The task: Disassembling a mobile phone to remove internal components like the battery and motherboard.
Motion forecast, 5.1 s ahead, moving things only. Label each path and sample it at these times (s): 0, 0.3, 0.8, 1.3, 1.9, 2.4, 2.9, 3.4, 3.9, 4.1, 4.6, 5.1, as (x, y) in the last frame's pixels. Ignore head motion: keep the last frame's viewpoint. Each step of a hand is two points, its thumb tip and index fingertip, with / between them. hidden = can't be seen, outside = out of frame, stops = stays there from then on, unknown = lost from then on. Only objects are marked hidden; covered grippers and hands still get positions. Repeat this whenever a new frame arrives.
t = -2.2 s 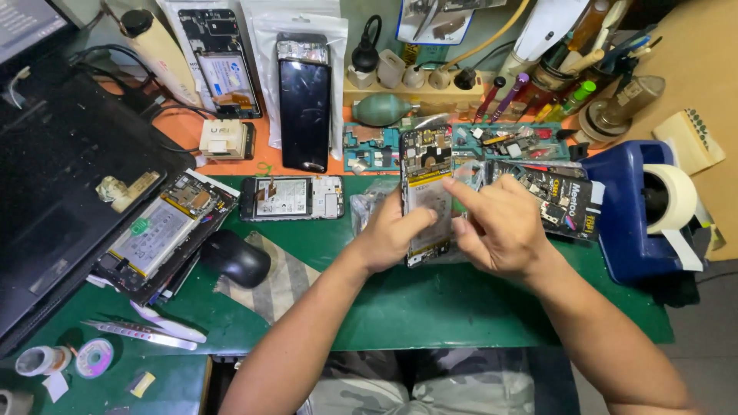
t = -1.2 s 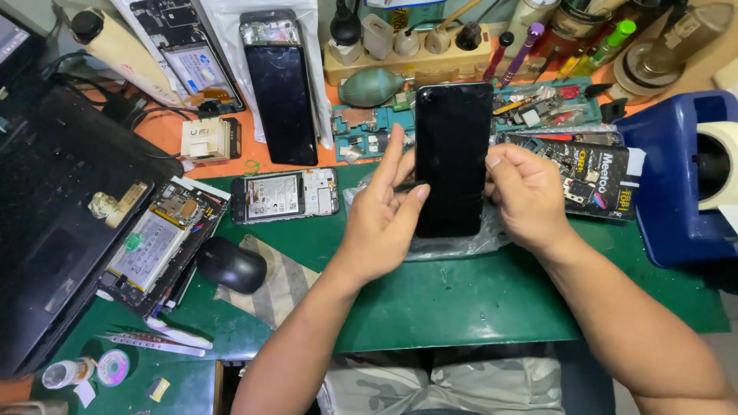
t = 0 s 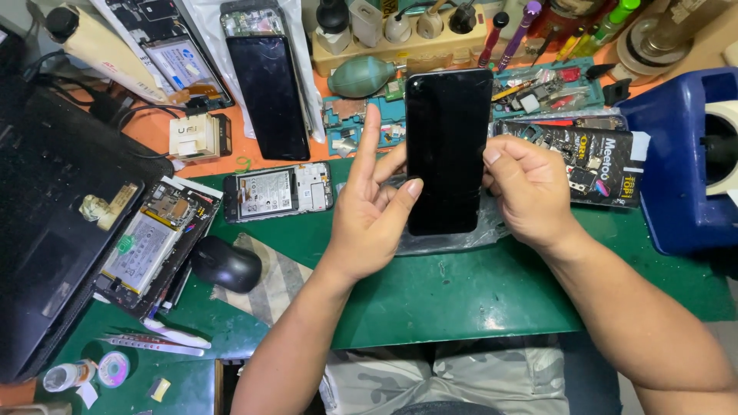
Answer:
black Oppo phone with open back: (446, 152) (449, 153) (421, 178) (413, 198) (407, 222) stops
left hand: (416, 185)/(372, 112) (414, 183)/(373, 113) (404, 187)/(411, 140) (420, 190)/(377, 114) (420, 225)/(386, 113) (422, 219)/(389, 115) (419, 207)/(386, 117) (422, 206)/(388, 115) (429, 208)/(394, 116) (429, 208)/(395, 117) (430, 206)/(397, 117) (431, 206)/(399, 121)
right hand: (490, 147)/(477, 167) (490, 153)/(478, 169) (426, 233)/(428, 180) (434, 224)/(442, 207) (440, 224)/(428, 235) (442, 224)/(431, 233) (448, 216)/(437, 227) (458, 212)/(446, 223) (451, 216)/(451, 232) (450, 218)/(449, 233) stops

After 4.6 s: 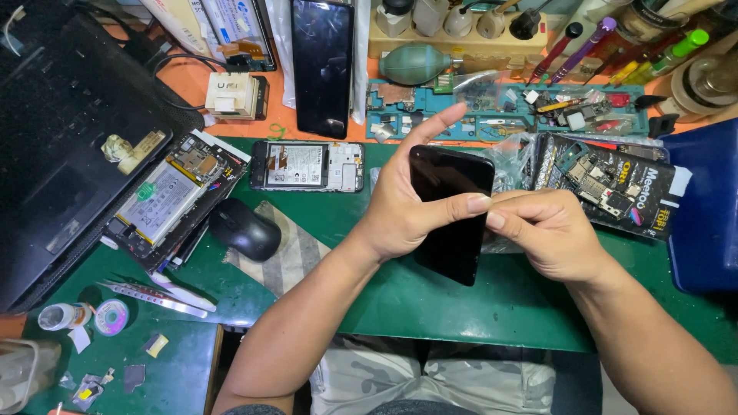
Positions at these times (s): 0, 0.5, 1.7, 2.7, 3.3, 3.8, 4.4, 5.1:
black Oppo phone with open back: (451, 213) (450, 213) (453, 215) (452, 191) (476, 181) (484, 194) (502, 192) (470, 179)
phone motherboard with copper shield: hidden hidden hidden hidden (489, 127) (493, 142) (521, 156) (472, 126)
left hand: (486, 200)/(463, 105) (485, 201)/(465, 110) (487, 203)/(466, 113) (433, 137)/(419, 100) (432, 165)/(508, 189) (480, 230)/(503, 199) (488, 228)/(514, 208) (484, 214)/(512, 201)
right hand: (491, 218)/(482, 233) (492, 219)/(480, 230) (492, 220)/(484, 235) (483, 200)/(480, 184) (485, 268)/(478, 237) (502, 281)/(506, 265) (497, 271)/(503, 251) (508, 234)/(516, 171)

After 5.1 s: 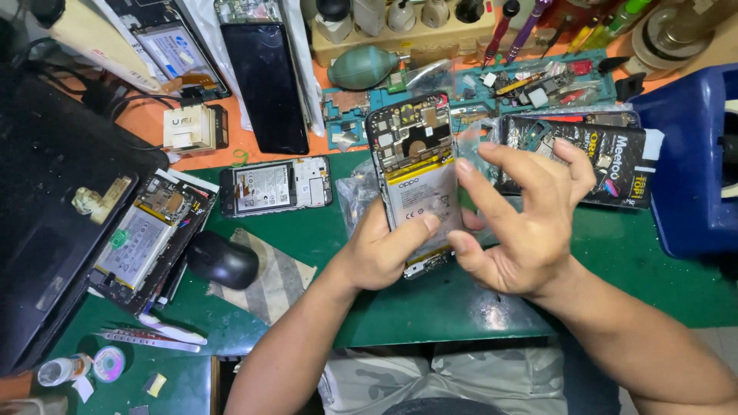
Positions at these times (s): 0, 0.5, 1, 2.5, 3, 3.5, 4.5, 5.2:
black Oppo phone with open back: (417, 186) (421, 182) (435, 183) (400, 222) (401, 225) (402, 223) (423, 214) (441, 201)
phone motherboard with copper shield: (409, 131) (417, 135) (437, 144) hidden hidden hidden (394, 236) (407, 236)
left hand: (437, 218)/(467, 199) (438, 218)/(462, 178) (443, 222)/(453, 172) (425, 209)/(373, 100) (432, 218)/(381, 100) (433, 210)/(382, 99) (406, 220)/(409, 221) (402, 211)/(419, 213)
right hand: (459, 239)/(461, 171) (440, 255)/(446, 164) (442, 261)/(451, 167) (440, 227)/(429, 226) (439, 229)/(430, 229) (442, 225)/(432, 225) (452, 218)/(444, 210) (471, 197)/(455, 197)

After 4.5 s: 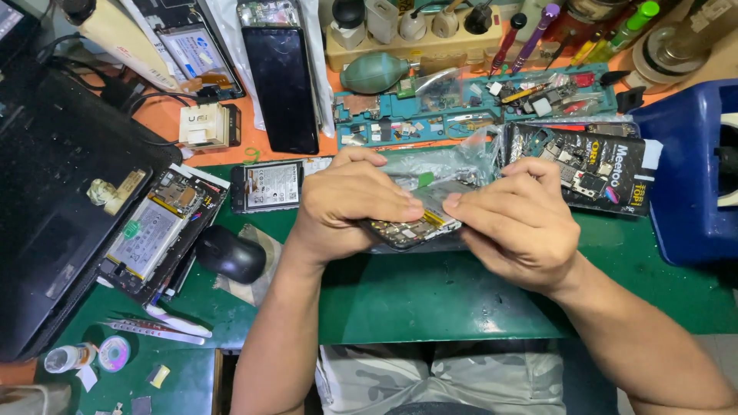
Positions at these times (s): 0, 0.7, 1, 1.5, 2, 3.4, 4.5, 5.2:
black Oppo phone with open back: (432, 211) (450, 199) (437, 199) (433, 251) (439, 265) stops
left hand: (416, 216)/(419, 218) (413, 207)/(429, 209) (423, 204)/(426, 193) (431, 222)/(420, 223) (439, 238)/(426, 236) (441, 237)/(430, 238) (438, 241)/(431, 239) (436, 243)/(430, 243)
right hand: (459, 216)/(453, 208) (478, 197)/(464, 196) (458, 204)/(456, 194) (447, 257)/(418, 190) (447, 260)/(416, 223) (448, 256)/(416, 228) (450, 260)/(416, 231) (449, 263)/(420, 239)

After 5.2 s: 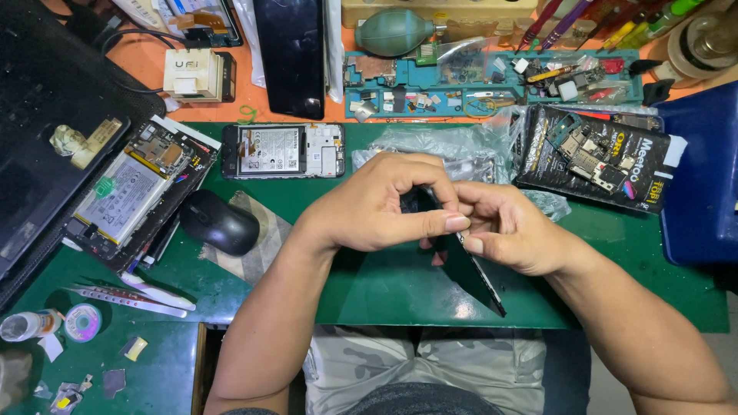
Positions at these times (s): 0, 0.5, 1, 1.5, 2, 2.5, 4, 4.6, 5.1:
black Oppo phone with open back: (457, 248) (476, 193) (484, 195) (484, 194) (479, 185) (509, 166) (479, 145) (474, 172) (492, 175)
phone motherboard with copper shield: hidden hidden hidden hidden hidden hidden hidden (489, 125) (508, 141)
left hand: (461, 223)/(452, 223) (435, 136)/(431, 95) (435, 144)/(428, 78) (435, 135)/(417, 74) (429, 126)/(410, 70) (450, 149)/(454, 147) (493, 205)/(468, 115) (466, 200)/(487, 203) (479, 211)/(501, 173)
right hand: (465, 246)/(432, 218) (522, 170)/(440, 187) (518, 179)/(444, 192) (514, 171)/(439, 178) (513, 175)/(440, 184) (564, 163)/(468, 142) (515, 171)/(476, 145) (515, 248)/(501, 247) (509, 237)/(507, 243)

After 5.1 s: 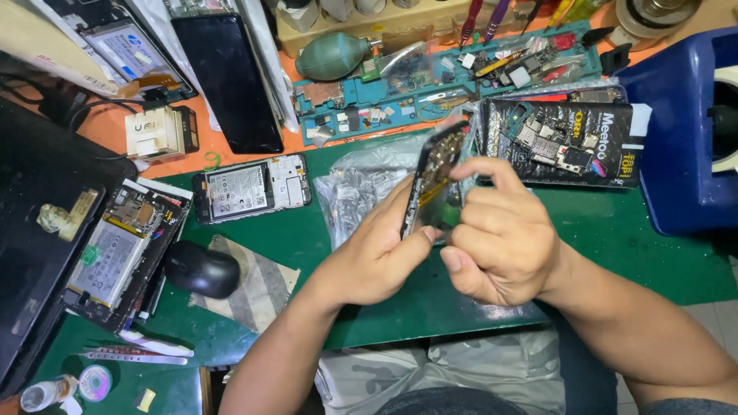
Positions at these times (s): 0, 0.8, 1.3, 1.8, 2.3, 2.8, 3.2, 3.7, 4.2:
black Oppo phone with open back: (434, 188) (433, 189) (424, 184) (421, 191) (427, 189) (413, 189) (389, 173) (386, 191) (381, 176)
phone motherboard with copper shield: (443, 152) (439, 151) (429, 141) (426, 146) (442, 153) (457, 155) (499, 155) (454, 210) (433, 194)
left hand: (431, 224)/(449, 181) (433, 225)/(450, 174) (430, 215)/(446, 163) (425, 218)/(455, 181) (419, 226)/(445, 186) (403, 222)/(432, 183) (377, 186)/(371, 121) (385, 174)/(394, 147) (420, 204)/(417, 192)
right hand: (448, 254)/(459, 254) (452, 274)/(445, 256) (445, 294)/(438, 268) (468, 217)/(466, 216) (481, 156)/(509, 179) (457, 174)/(486, 143) (487, 159)/(509, 157) (461, 239)/(467, 228) (467, 198)/(462, 153)

